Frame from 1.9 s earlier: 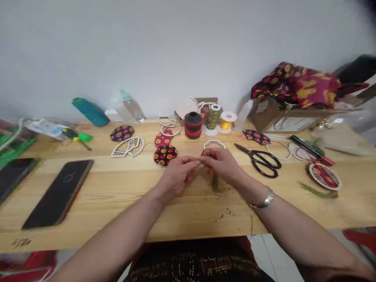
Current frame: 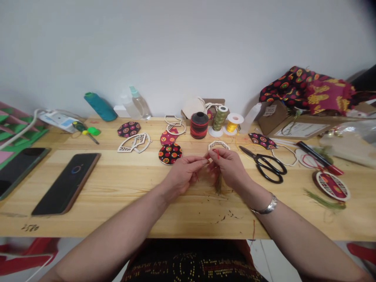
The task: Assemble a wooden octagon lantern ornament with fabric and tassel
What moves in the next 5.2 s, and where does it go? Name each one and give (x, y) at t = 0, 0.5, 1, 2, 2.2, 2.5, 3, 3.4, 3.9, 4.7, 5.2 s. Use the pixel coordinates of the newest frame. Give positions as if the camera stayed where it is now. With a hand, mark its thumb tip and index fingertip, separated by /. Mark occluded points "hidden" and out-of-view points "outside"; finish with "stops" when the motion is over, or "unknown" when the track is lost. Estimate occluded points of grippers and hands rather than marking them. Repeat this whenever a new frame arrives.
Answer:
red cord: (209, 159) (209, 160) (211, 161) (213, 158) (213, 158) (213, 157) (213, 161) (212, 161) (212, 161) (205, 158) (200, 158)
left hand: (211, 160)/(210, 161) (211, 160)/(210, 162) (209, 159)/(208, 162) (212, 166)/(212, 170) (212, 169)/(212, 172) (206, 162)/(204, 164) (210, 162)/(212, 160) (209, 161)/(211, 160) (208, 162)/(210, 161) (205, 156)/(206, 158) (204, 155)/(203, 157)
right hand: (207, 150)/(208, 159) (208, 150)/(208, 158) (203, 157)/(207, 160) (209, 150)/(213, 156) (209, 149)/(214, 156) (209, 150)/(215, 156) (205, 156)/(209, 160) (202, 157)/(208, 159) (203, 158)/(208, 160) (209, 157)/(209, 162) (203, 166)/(202, 168)

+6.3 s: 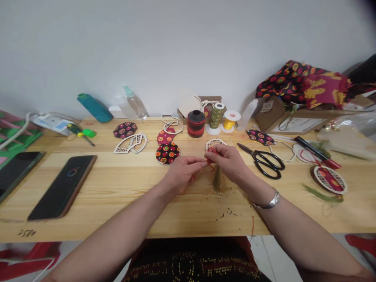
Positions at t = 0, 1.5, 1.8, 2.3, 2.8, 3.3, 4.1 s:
left hand: (211, 162)/(210, 163) (207, 159)/(206, 162) (204, 156)/(204, 157) (210, 166)/(211, 168) (209, 167)/(213, 167) (205, 158)/(200, 147) (206, 160)/(207, 160)

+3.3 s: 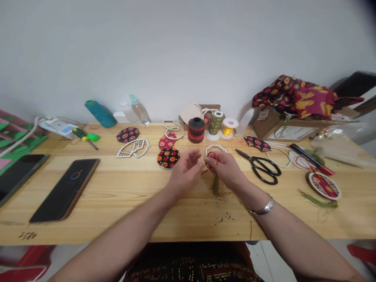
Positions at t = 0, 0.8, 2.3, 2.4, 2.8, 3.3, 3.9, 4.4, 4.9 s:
red cord: (210, 161) (211, 164) (202, 159) (202, 159) (198, 161) (198, 162) (210, 164) stops
left hand: (204, 163)/(200, 152) (206, 165)/(206, 165) (201, 159)/(200, 161) (201, 159)/(200, 161) (199, 160)/(198, 163) (201, 162)/(202, 162) (208, 165)/(207, 167) stops
right hand: (202, 157)/(210, 164) (200, 161)/(207, 165) (206, 160)/(207, 167) (206, 162)/(206, 167) (201, 174)/(201, 178) (199, 164)/(201, 158) (203, 159)/(207, 163) stops

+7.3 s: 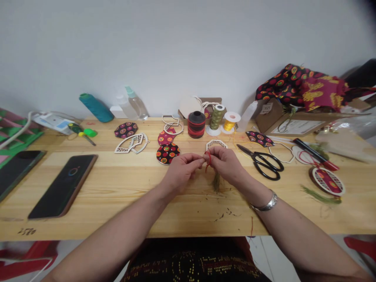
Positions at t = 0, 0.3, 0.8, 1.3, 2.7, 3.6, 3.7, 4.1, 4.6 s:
red cord: (208, 159) (207, 159) (201, 157) (198, 156) (198, 158) (208, 160) (208, 158) (205, 156) (205, 155)
left hand: (206, 159)/(206, 161) (205, 159)/(206, 160) (201, 155)/(202, 157) (199, 153)/(198, 154) (199, 155)/(199, 156) (210, 164)/(209, 166) (209, 163)/(208, 165) stops
right hand: (204, 156)/(205, 160) (203, 157)/(204, 158) (204, 159)/(202, 162) (200, 164)/(199, 166) (203, 166)/(208, 176) (205, 153)/(209, 158) (206, 149)/(209, 157) (202, 157)/(203, 162) (204, 159)/(205, 160)

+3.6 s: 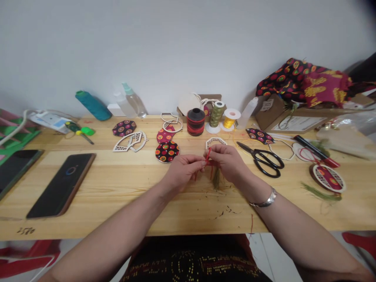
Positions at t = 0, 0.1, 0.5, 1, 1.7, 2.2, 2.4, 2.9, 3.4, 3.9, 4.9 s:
left hand: (210, 162)/(209, 164) (209, 160)/(208, 163) (206, 158)/(205, 160) (208, 160)/(206, 162) (208, 158)/(207, 160) (209, 164)/(210, 167) (208, 163)/(210, 165) (202, 156)/(198, 143) (205, 158)/(208, 157) (206, 158)/(208, 157) (205, 156)/(204, 157)
right hand: (204, 151)/(209, 156) (205, 147)/(208, 155) (201, 155)/(202, 160) (203, 157)/(205, 158) (208, 149)/(209, 155) (204, 149)/(210, 154) (204, 149)/(210, 154) (204, 151)/(208, 156) (203, 154)/(207, 157) (202, 154)/(208, 157) (205, 153)/(207, 162)

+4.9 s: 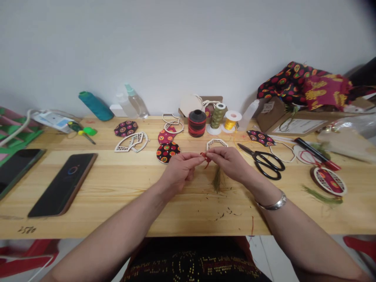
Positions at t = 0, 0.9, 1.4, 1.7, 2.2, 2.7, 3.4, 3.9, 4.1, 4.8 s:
left hand: (206, 157)/(205, 158) (201, 154)/(199, 156) (205, 155)/(205, 156) (205, 157)/(204, 159) (206, 158)/(207, 158) (206, 158)/(207, 158) (208, 159)/(208, 160) (209, 165)/(212, 166) (209, 166)/(212, 167) (208, 162)/(208, 156)
right hand: (206, 154)/(208, 163) (201, 169)/(201, 172) (204, 151)/(201, 159) (201, 157)/(201, 155) (204, 154)/(208, 158) (205, 154)/(205, 158) (210, 149)/(210, 153) (207, 148)/(209, 155) (206, 148)/(211, 156) (204, 154)/(205, 158)

